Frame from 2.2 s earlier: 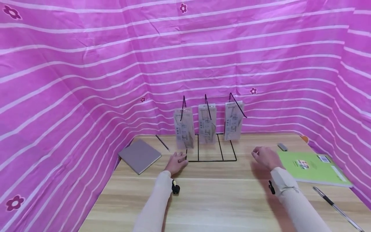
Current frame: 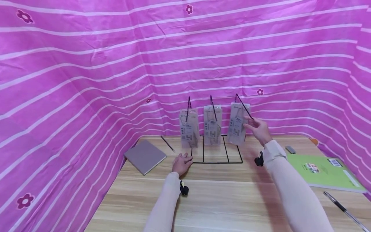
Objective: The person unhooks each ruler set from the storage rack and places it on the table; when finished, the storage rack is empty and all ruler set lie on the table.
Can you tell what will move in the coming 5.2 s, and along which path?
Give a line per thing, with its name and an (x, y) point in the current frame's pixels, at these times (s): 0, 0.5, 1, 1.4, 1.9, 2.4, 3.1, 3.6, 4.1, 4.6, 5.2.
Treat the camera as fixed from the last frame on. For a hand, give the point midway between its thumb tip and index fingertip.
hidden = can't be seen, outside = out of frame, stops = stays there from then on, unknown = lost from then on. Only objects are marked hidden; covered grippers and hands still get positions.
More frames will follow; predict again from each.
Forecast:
clear ruler set packet with grey label: (238, 124) (241, 134) (248, 142) (252, 147) (257, 155) (266, 185) (269, 198) stops
right hand: (244, 121) (247, 125) (254, 132) (258, 135) (263, 142) (266, 169) (270, 184) (269, 184) (269, 175) (259, 141) (246, 122)

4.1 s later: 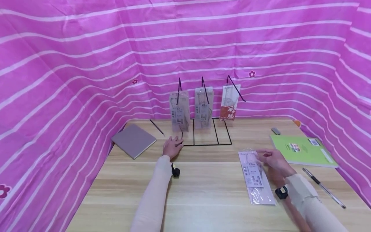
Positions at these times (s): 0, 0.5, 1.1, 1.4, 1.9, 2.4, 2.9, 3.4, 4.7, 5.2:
red and white ruler set packet: (230, 102) (230, 102) (230, 102) (230, 102) (229, 103) (228, 107) (236, 115) (240, 122) (243, 141) (232, 166)
right hand: (256, 155) (249, 124) (237, 105) (234, 102) (233, 99) (232, 100) (239, 106) (244, 113) (247, 129) (232, 153)

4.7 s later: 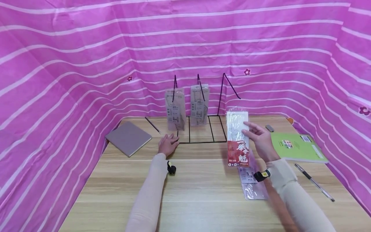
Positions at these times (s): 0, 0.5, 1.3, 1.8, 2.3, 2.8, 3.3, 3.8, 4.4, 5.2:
red and white ruler set packet: (238, 139) (227, 163) (228, 171) stops
clear ruler set packet with pale label: (199, 105) (199, 105) (199, 105) (199, 105) (199, 105) (199, 105) (199, 105) (199, 110) (202, 119) (206, 131)
right hand: (242, 127) (228, 150) (228, 158) (228, 161) (227, 134) (212, 112) (203, 104) (203, 104) (206, 111) (210, 120)

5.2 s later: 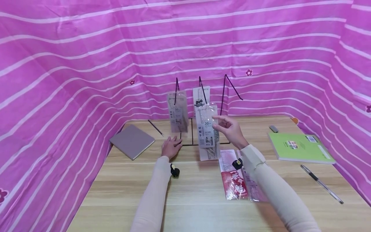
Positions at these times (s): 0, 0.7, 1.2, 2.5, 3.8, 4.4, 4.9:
clear ruler set packet with pale label: (208, 133) (209, 139) (210, 158) (211, 173) stops
white ruler set packet with black cats: (201, 98) (201, 98) (201, 98) (201, 98) (199, 104) (199, 112) (201, 118)
right hand: (212, 122) (213, 127) (210, 144) (211, 160) (203, 102) (203, 103) (205, 108)

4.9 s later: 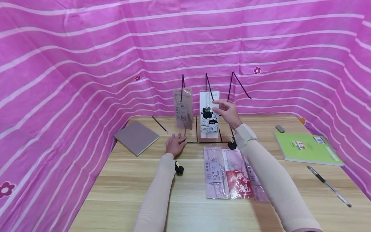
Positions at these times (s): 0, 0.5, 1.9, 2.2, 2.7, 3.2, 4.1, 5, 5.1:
white ruler set packet with black cats: (209, 115) (211, 123) (201, 166) (197, 171) (194, 172) stops
right hand: (211, 105) (213, 113) (200, 152) (196, 158) (194, 160) (223, 133) (231, 138) stops

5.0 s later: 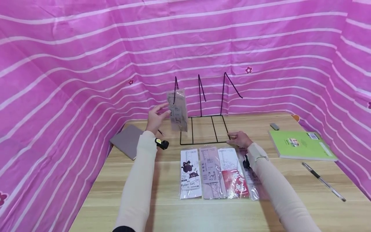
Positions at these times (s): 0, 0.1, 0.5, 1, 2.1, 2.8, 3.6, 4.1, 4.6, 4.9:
clear ruler set packet with blue-grey label: (178, 111) (178, 111) (179, 112) (176, 115) (177, 129) (173, 134) (166, 159) (167, 172) stops
left hand: (167, 107) (167, 107) (171, 107) (171, 108) (170, 120) (166, 126) (161, 147) (163, 160) (163, 163) (163, 160)

